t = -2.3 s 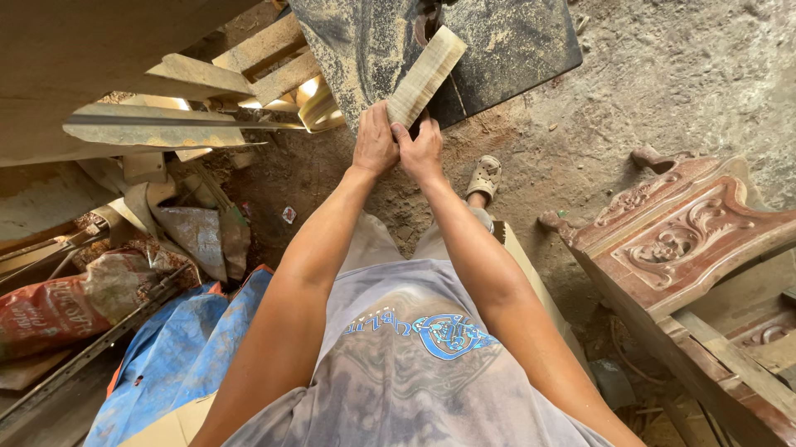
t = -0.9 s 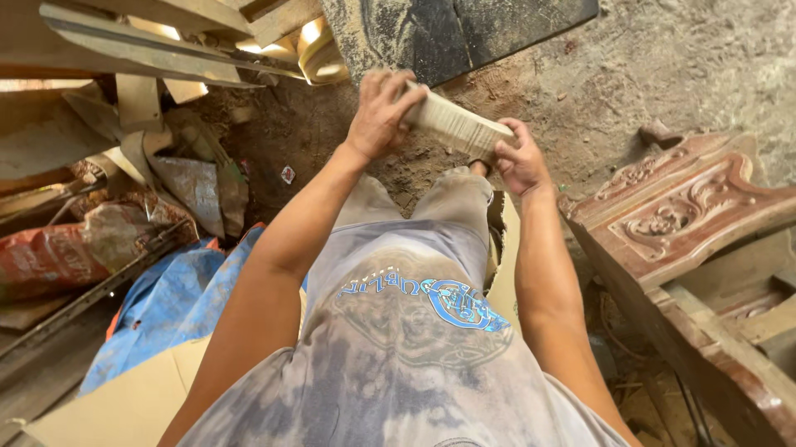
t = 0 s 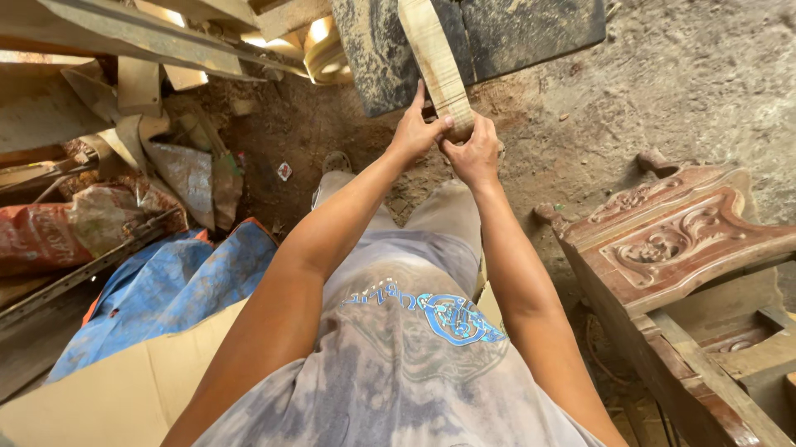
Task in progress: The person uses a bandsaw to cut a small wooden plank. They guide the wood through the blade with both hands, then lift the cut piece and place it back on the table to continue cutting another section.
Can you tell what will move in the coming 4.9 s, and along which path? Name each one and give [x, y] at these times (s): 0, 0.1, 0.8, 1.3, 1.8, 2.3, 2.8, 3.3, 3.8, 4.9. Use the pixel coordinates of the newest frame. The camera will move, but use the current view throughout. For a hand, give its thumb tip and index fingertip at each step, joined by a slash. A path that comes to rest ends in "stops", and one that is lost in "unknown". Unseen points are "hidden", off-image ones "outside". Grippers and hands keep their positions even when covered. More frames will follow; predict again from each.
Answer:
curved pale wooden plank: [437, 65] [442, 56] [446, 34] [450, 35] [446, 41] [445, 36] [446, 32] stops
left hand: [452, 116]/[417, 75] [453, 108]/[421, 67] [454, 98]/[424, 51] [475, 105]/[434, 57] [480, 101]/[436, 60] [482, 96]/[438, 63] [481, 90]/[438, 64] stops
right hand: [439, 135]/[466, 111] [442, 125]/[468, 103] [443, 104]/[471, 91] [464, 115]/[486, 91] [470, 113]/[491, 84] stops

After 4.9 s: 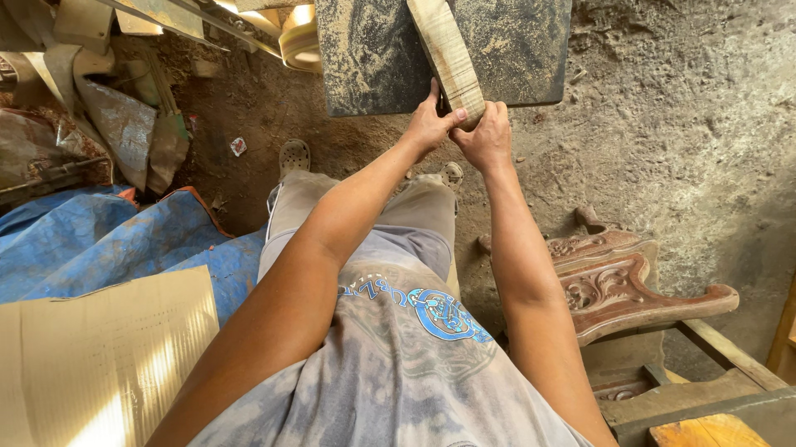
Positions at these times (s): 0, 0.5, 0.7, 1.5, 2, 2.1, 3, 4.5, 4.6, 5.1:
curved pale wooden plank: [449, 55] [448, 54] [444, 58] [444, 176] [437, 131] [442, 118] [463, 67] [491, 73] stops
left hand: [466, 111]/[433, 76] [465, 110]/[433, 75] [464, 121]/[435, 79] [413, 219]/[423, 183] [418, 182]/[417, 141] [420, 169]/[420, 128] [435, 121]/[416, 73] [448, 128]/[466, 84] [455, 130]/[460, 85] [457, 141]/[459, 110]
right hand: [452, 126]/[478, 112] [451, 127]/[477, 112] [448, 134]/[473, 120] [480, 175]/[491, 137] [425, 175]/[432, 156] [425, 160]/[433, 141] [438, 96]/[442, 88] [474, 104]/[472, 92] [482, 117]/[483, 103] [483, 107]/[493, 99]

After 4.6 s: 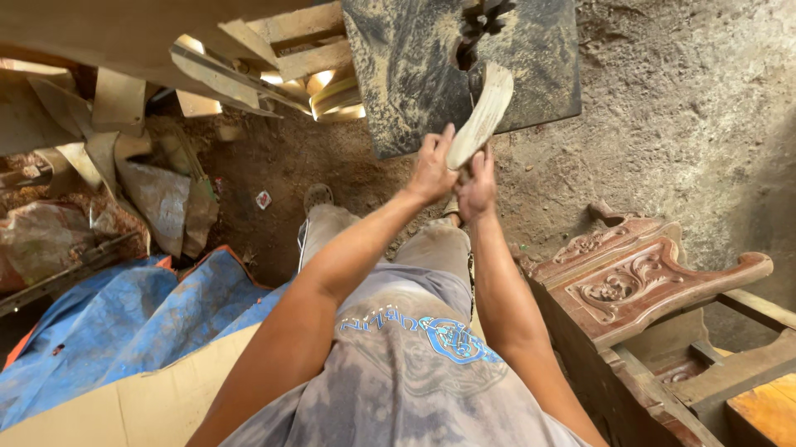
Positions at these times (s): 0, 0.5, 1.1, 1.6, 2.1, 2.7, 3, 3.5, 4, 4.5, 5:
curved pale wooden plank: [485, 115] [483, 113] [473, 102] [472, 98] [470, 94] [470, 93] [472, 89] [457, 118] [430, 113] [441, 109] [441, 109]
left hand: [454, 169]/[452, 129] [456, 180]/[455, 151] [465, 132]/[457, 127] [461, 127]/[459, 131] [459, 123]/[455, 131] [456, 124]/[454, 137] [457, 119]/[455, 136] [455, 167]/[441, 150] [412, 155]/[405, 125] [429, 162]/[407, 134] [428, 158]/[404, 143]
right hand: [477, 156]/[477, 142] [476, 147]/[486, 136] [470, 139]/[481, 126] [465, 137]/[481, 123] [464, 135]/[481, 122] [462, 134]/[481, 123] [462, 128]/[480, 117] [444, 164]/[469, 151] [409, 183]/[428, 167] [413, 179]/[446, 143] [398, 174]/[440, 144]

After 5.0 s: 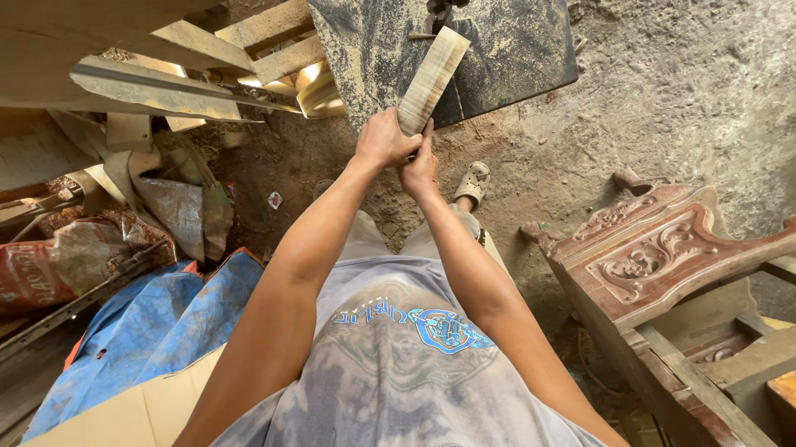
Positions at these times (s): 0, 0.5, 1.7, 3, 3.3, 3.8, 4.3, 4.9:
left hand: [421, 136]/[397, 123] [417, 136]/[390, 116] [423, 134]/[398, 120] [451, 126]/[422, 112] stops
right hand: [395, 157]/[436, 120] [392, 149]/[434, 115] [404, 151]/[442, 110] [418, 139]/[455, 111] [431, 134]/[457, 111] [422, 138]/[456, 110] stops

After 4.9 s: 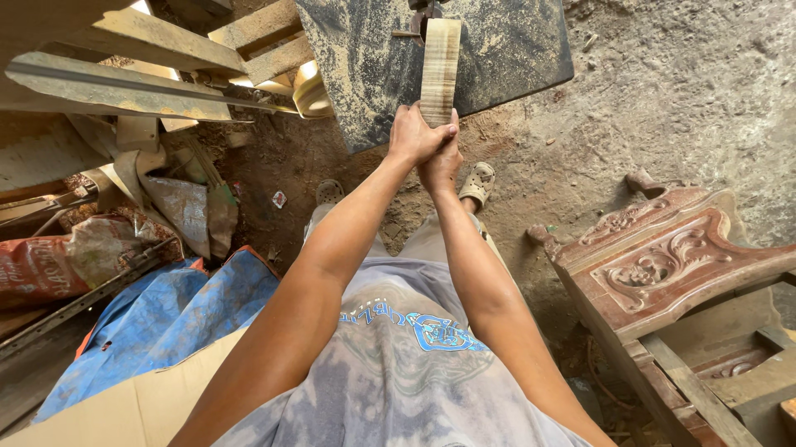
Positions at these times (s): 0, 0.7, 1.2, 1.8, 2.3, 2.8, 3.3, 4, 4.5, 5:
left hand: [454, 129]/[427, 114] [453, 127]/[432, 115] [452, 126]/[432, 115] [452, 128]/[428, 114] [439, 129]/[423, 115] [438, 126]/[412, 109] [434, 122]/[412, 109] [436, 120]/[414, 108] [438, 119]/[416, 108] [445, 120]/[415, 108]
right hand: [424, 137]/[458, 110] [426, 138]/[458, 108] [426, 138]/[458, 108] [425, 136]/[458, 108] [410, 138]/[447, 114] [401, 139]/[441, 115] [396, 131]/[439, 113] [402, 137]/[438, 113] [400, 131]/[439, 108] [412, 141]/[448, 112]

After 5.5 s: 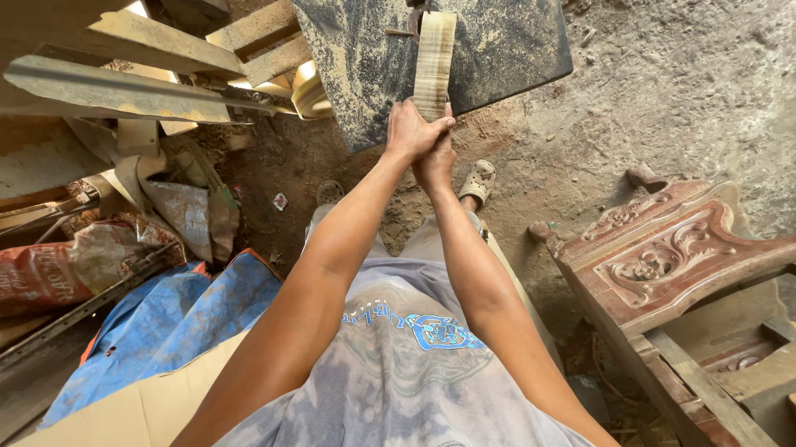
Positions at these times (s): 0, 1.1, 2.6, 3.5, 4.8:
curved pale wooden plank: [434, 67] [433, 69] [424, 213] [419, 310] [446, 234]
left hand: [452, 123]/[420, 112] [450, 123]/[420, 112] [440, 255]/[427, 228] [425, 319]/[434, 280] [404, 289]/[412, 266]
right hand: [415, 137]/[452, 107] [415, 138]/[451, 106] [425, 284]/[444, 248] [439, 293]/[444, 273] [432, 281]/[449, 241]

